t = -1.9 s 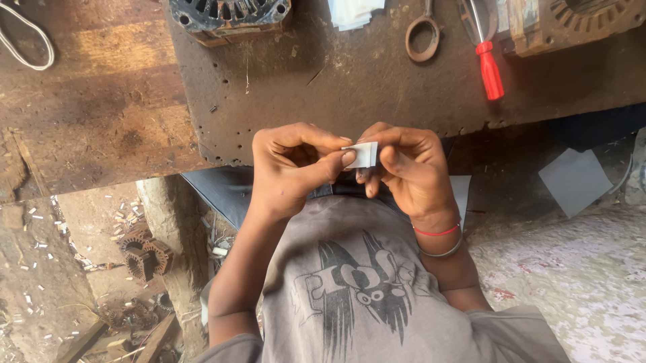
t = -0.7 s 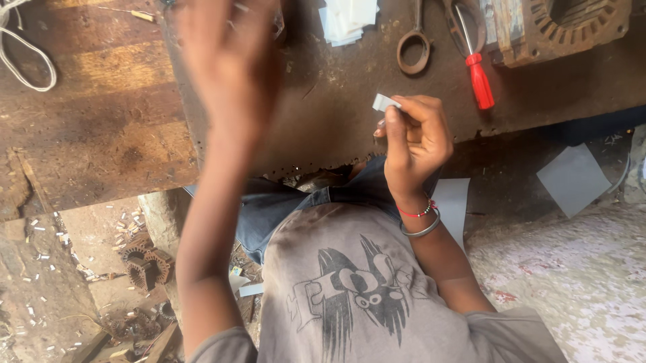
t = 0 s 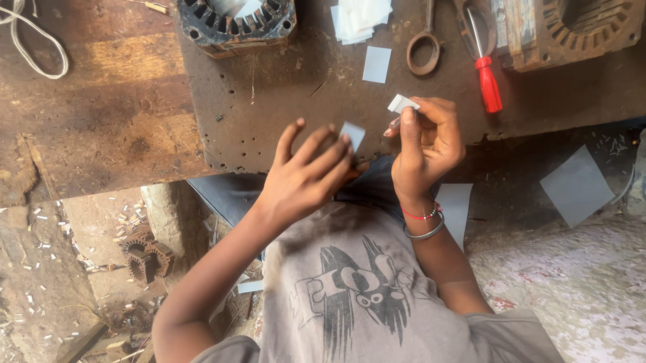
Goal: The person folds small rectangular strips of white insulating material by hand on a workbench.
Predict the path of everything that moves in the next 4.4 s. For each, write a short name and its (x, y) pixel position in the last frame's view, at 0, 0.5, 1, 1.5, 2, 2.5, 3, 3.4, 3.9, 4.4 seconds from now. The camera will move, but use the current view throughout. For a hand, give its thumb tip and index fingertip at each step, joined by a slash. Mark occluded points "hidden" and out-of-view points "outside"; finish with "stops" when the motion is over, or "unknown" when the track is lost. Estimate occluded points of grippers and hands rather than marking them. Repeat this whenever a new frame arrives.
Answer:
small folded white insulating strip: (402, 104) (355, 148) (366, 149) (367, 150) (368, 163) (369, 160) (361, 143) (388, 99) (423, 95) (383, 117)
white insulating strip: (351, 136) (345, 155) (359, 153) (359, 156) (358, 168) (354, 162) (352, 149) hidden hidden hidden
white insulating strip: (376, 65) (376, 65) (376, 65) (376, 65) (376, 65) (376, 65) (376, 65) (376, 65) (387, 60) (346, 148)
left hand: (346, 172)/(349, 147) (343, 153)/(345, 137) (349, 159)/(347, 144) (348, 162)/(348, 146) (347, 175)/(349, 152) (344, 167)/(341, 154) (344, 158)/(341, 141) (256, 29)/(259, 26) (369, 106)/(377, 60) (328, 166)/(340, 149)
right hand: (409, 111)/(413, 103) (359, 151)/(362, 141) (372, 149)/(374, 140) (374, 151)/(376, 141) (372, 157)/(376, 155) (382, 158)/(359, 152) (362, 150)/(361, 144) (393, 103)/(395, 95) (425, 104)/(434, 94) (394, 120)/(397, 118)

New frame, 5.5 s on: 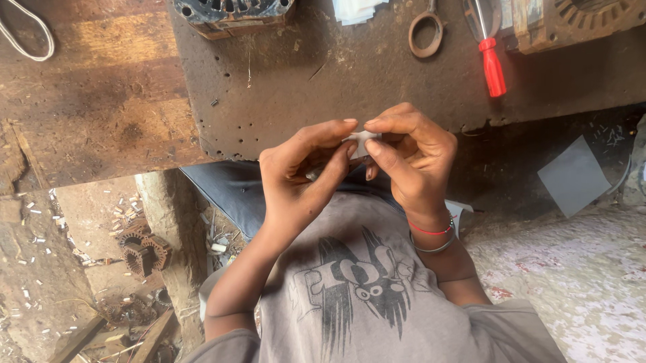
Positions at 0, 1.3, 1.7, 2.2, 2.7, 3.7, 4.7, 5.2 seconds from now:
small folded white insulating strip: (369, 137) (372, 142) (370, 146) (361, 118) (391, 83) (392, 93) (369, 136) (371, 142)
white insulating strip: (359, 143) (359, 148) (357, 146) (349, 121) hidden hidden hidden hidden
white insulating strip: hidden hidden hidden hidden hidden (343, 135) (362, 143) (358, 148)
left hand: (346, 148)/(348, 128) (343, 150)/(343, 134) (338, 149)/(337, 132) (333, 131)/(332, 111) outside (332, 157)/(343, 143) (347, 149)/(348, 134) (344, 151)/(350, 127)
right hand: (371, 141)/(371, 128) (372, 144)/(369, 138) (375, 143)/(362, 139) (358, 122)/(360, 120) (397, 88)/(402, 80) (398, 94)/(405, 89) (372, 137)/(371, 127) (373, 143)/(373, 139)

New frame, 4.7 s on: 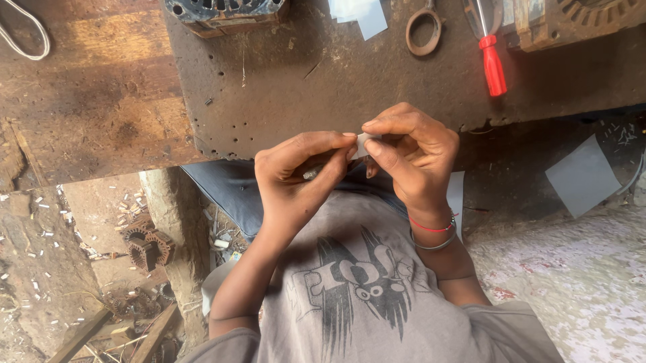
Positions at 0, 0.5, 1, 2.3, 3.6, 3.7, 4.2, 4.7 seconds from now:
small folded white insulating strip: (367, 139) (370, 146) (370, 148) (404, 78) (369, 134) (371, 135) (375, 144) (370, 153)
white insulating strip: (371, 21) (371, 21) (371, 21) (371, 21) (359, 142) (361, 143) (362, 151) (356, 155)
left hand: (346, 152)/(347, 137) (343, 154)/(349, 130) (340, 152)/(337, 139) outside (347, 145)/(345, 129) (348, 148)/(347, 132) (346, 159)/(348, 134) (341, 158)/(338, 145)
right hand: (371, 140)/(370, 130) (372, 146)/(372, 142) (387, 147)/(361, 144) (409, 86)/(415, 80) (370, 143)/(372, 127) (372, 141)/(375, 127) (378, 142)/(380, 138) (382, 151)/(359, 146)

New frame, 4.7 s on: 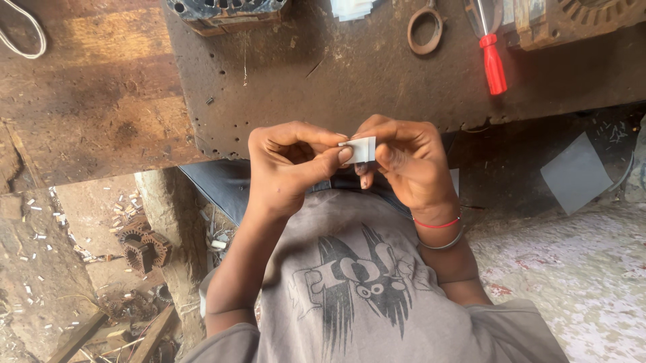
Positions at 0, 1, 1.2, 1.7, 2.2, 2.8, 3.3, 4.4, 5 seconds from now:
small folded white insulating strip: (371, 148) (387, 78) (384, 77) (386, 61) (389, 72) hidden hidden (438, 78) (357, 129)
white insulating strip: (357, 150) outside outside hidden hidden hidden hidden hidden hidden
white insulating strip: hidden hidden hidden hidden hidden hidden hidden (357, 101) (344, 140)
left hand: (342, 154)/(339, 140) outside outside outside outside (296, 149)/(296, 126) (308, 161)/(306, 132) (374, 148)/(372, 113) (335, 139)/(341, 120)
right hand: (383, 146)/(360, 141) (390, 81)/(392, 73) (389, 82)/(392, 73) (393, 66)/(396, 58) (394, 74)/(394, 69) (274, 226)/(260, 239) (283, 192)/(276, 199) (443, 82)/(453, 77) (356, 144)/(364, 121)

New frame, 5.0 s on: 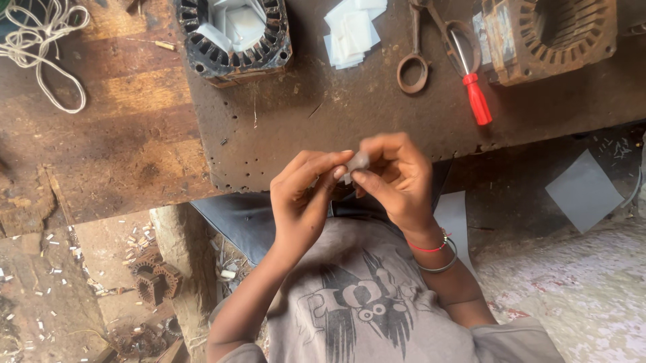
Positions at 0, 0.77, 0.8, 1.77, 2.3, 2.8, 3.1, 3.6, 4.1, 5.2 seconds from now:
small folded white insulating strip: (359, 160) (368, 169) (367, 169) (363, 182) (365, 133) (391, 119) (401, 120) (392, 126) (362, 167) (365, 182)
white insulating strip: (348, 170) (358, 175) (357, 176) (353, 183) (335, 135) hidden hidden hidden hidden hidden
white insulating strip: hidden hidden hidden hidden hidden hidden hidden (342, 170) (347, 171) (356, 187)
left hand: (340, 170)/(345, 153) (342, 180)/(346, 165) (342, 180)/(346, 166) (342, 184)/(339, 173) (306, 143)/(309, 131) (253, 57)/(278, 21) (358, 87)/(369, 52) (334, 190)/(349, 175) (345, 178)/(341, 159) (345, 195)/(347, 178)
right hand: (359, 174)/(365, 153) (367, 171)/(364, 163) (367, 173)/(365, 165) (371, 177)/(359, 176) (375, 141)/(376, 132) (396, 123)/(400, 116) (404, 125)/(407, 118) (399, 130)/(405, 124) (364, 173)/(365, 159) (366, 180)/(369, 177)

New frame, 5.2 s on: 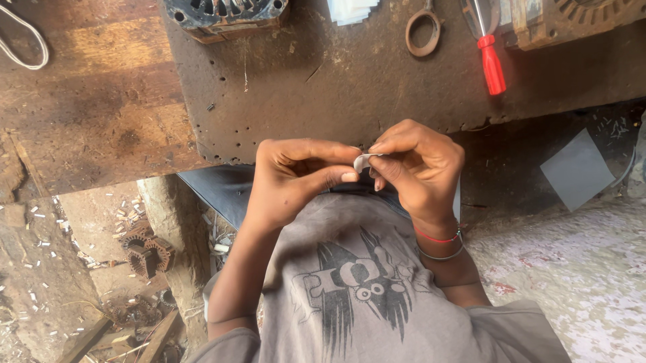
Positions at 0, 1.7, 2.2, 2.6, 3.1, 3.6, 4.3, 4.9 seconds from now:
small folded white insulating strip: (371, 157) (400, 85) (405, 89) (397, 114) (377, 144) (382, 147) (382, 162) (383, 161)
white insulating strip: hidden hidden (379, 42) (366, 131) (362, 146) (369, 154) (370, 168) (369, 162)
right hand: (373, 154)/(377, 152) (403, 88)/(406, 79) (406, 93)/(413, 84) (405, 113)/(411, 113) (382, 150)/(385, 143) (382, 152)/(382, 141) (385, 161)/(386, 157) (390, 160)/(374, 156)

